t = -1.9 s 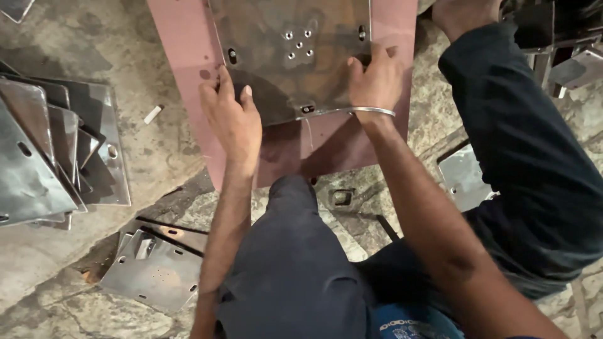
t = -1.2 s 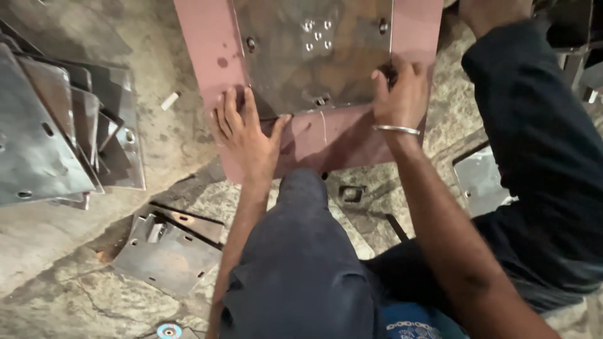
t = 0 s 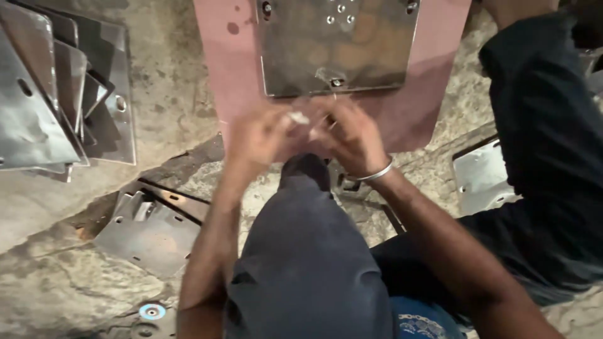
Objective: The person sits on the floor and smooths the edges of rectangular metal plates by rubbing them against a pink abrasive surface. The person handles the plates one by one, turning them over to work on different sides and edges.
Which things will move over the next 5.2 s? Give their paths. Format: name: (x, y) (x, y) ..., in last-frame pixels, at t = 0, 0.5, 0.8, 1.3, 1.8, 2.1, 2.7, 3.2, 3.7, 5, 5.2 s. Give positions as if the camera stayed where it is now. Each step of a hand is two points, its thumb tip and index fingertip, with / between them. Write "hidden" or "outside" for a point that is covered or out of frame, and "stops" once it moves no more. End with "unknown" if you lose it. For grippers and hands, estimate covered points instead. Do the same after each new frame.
square steel plate with slots and five centre holes: (341, 9) (341, 9) (341, 9) (341, 9) (341, 9) (341, 9) (337, 9) (342, 1) stops
white chalk stick: (299, 119) (341, 67) (327, 42) (289, 100) (134, 83) stops
left hand: (271, 109)/(269, 102) (289, 108)/(287, 103) (273, 102)/(268, 98) (244, 83)/(245, 82) (122, 72)/(126, 76) (239, 84)/(224, 74) (283, 85)/(259, 73) (276, 75)/(275, 73) (278, 104)/(270, 87) (282, 76)/(282, 62) (286, 75)/(286, 63)
right hand: (327, 127)/(326, 100) (343, 74)/(347, 71) (329, 49)/(338, 46) (299, 102)/(295, 89) (324, 80)/(334, 65) (391, 68)/(413, 53) (398, 46)/(416, 49) (425, 19)/(419, 25) (431, 52)/(422, 49) (428, 12)/(426, 16) (425, 16)/(426, 17)

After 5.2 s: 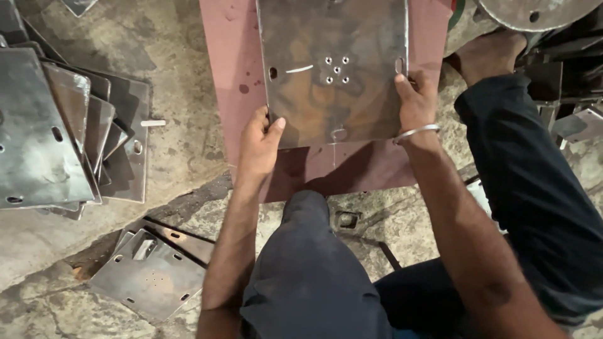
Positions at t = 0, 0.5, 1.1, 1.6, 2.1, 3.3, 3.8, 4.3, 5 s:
square steel plate with slots and five centre holes: (336, 70) (324, 68) (326, 73) (329, 66) (338, 67) (319, 70) (343, 63) (344, 83) (341, 78)
left hand: (283, 120)/(283, 110) (283, 125)/(261, 102) (290, 129)/(259, 103) (279, 130)/(246, 109) (288, 131)/(264, 114) (286, 132)/(262, 114) (292, 133)/(267, 111) stops
right hand: (399, 78)/(400, 79) (387, 88)/(398, 84) (377, 97)/(392, 90) (384, 100)/(402, 89) (372, 107)/(391, 94) (373, 105)/(394, 99) (382, 107)/(397, 99) (375, 109)/(398, 102) (377, 105)/(398, 99)

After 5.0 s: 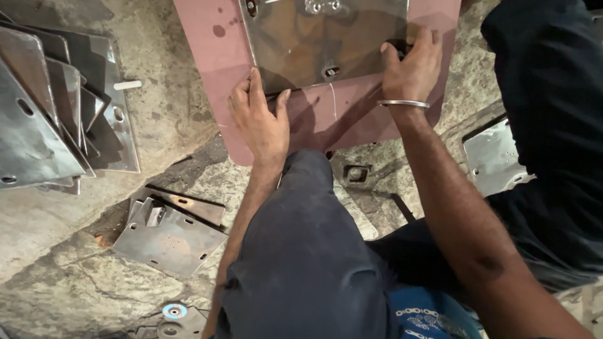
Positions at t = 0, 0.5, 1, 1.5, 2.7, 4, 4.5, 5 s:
square steel plate with slots and five centre holes: (324, 8) outside (324, 1) outside (334, 45) outside outside outside
left hand: (288, 94)/(254, 70) (280, 88)/(251, 71) (274, 88)/(254, 75) (290, 112)/(296, 116) (270, 102)/(277, 90) (270, 68)/(268, 56) (282, 72)/(249, 47) (283, 75)/(242, 48)
right hand: (386, 46)/(412, 35) (381, 30)/(409, 22) (407, 7)/(406, 22) outside (421, 53)/(414, 68) (406, 4)/(410, 2) (399, 6)/outside (388, 15)/(408, 5)

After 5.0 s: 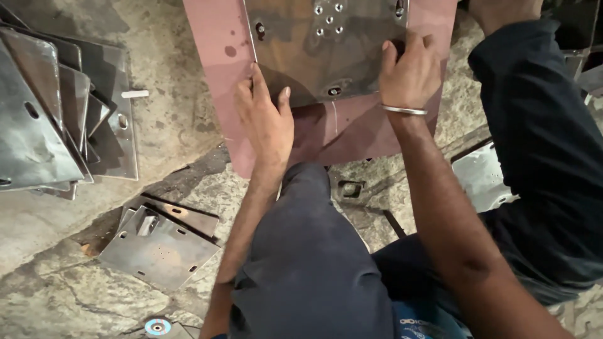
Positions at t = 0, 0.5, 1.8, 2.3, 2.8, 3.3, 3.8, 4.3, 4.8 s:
square steel plate with slots and five centre holes: (329, 20) (340, 13) (351, 11) (326, 31) (363, 65) (349, 25) (344, 24) (335, 20) (336, 22)
left hand: (288, 92)/(253, 64) (303, 109)/(267, 80) (299, 107)/(290, 75) (255, 82)/(257, 72) (301, 118)/(310, 109) (290, 96)/(294, 87) (289, 91)/(292, 86) (302, 106)/(274, 98) (308, 117)/(264, 108)
right hand: (389, 44)/(408, 38) (412, 65)/(427, 55) (427, 32)/(416, 36) (462, 71)/(426, 67) (434, 75)/(417, 83) (426, 37)/(410, 50) (418, 41)/(409, 56) (398, 46)/(412, 40) (395, 49)/(415, 43)

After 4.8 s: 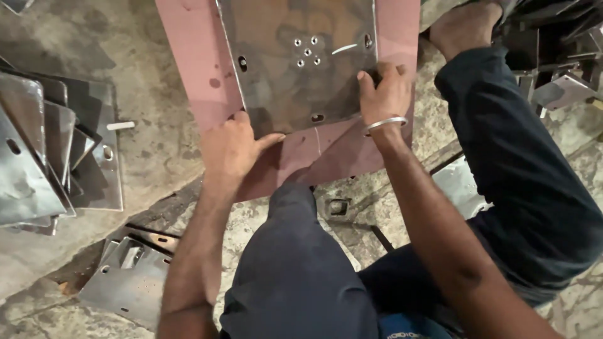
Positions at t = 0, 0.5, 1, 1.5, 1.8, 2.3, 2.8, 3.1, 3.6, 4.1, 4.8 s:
square steel plate with slots and five centre holes: (307, 52) (310, 51) (304, 46) (309, 47) (313, 49) (317, 52) (331, 68) (341, 128) (329, 52) (320, 51) (313, 50)
left hand: (285, 138)/(242, 130) (284, 134)/(242, 127) (273, 136)/(236, 117) (275, 128)/(246, 114) (259, 117)/(247, 118) (273, 123)/(268, 108) (254, 107)/(270, 95) (262, 118)/(271, 104) (272, 126)/(277, 118) (266, 125)/(271, 119) (263, 120)/(267, 113)
right hand: (362, 75)/(378, 70) (359, 77)/(378, 67) (357, 86)/(376, 71) (364, 79)/(380, 77) (380, 68)/(386, 72) (384, 56)/(377, 59) (466, 119)/(425, 116) (400, 117)/(388, 116) (404, 52)/(393, 45) (387, 51)/(378, 59) (375, 84)/(384, 77)

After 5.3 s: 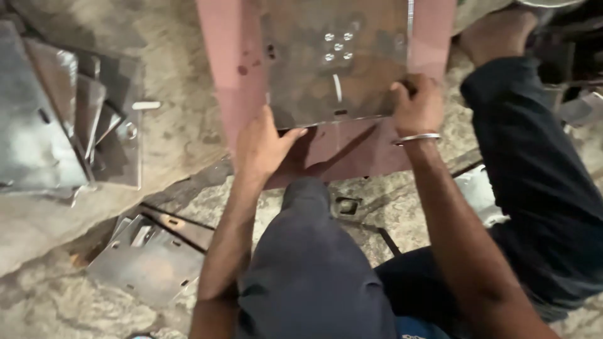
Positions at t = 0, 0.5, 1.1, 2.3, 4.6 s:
square steel plate with slots and five centre holes: (338, 46) (339, 46) (339, 53) (329, 52) outside
left hand: (300, 128)/(269, 116) (304, 130)/(269, 120) (304, 137)/(267, 127) (288, 132)/(269, 115) unknown
right hand: (392, 87)/(404, 82) (394, 85)/(407, 81) (388, 91)/(404, 87) (392, 87)/(402, 88) (461, 172)/(473, 129)

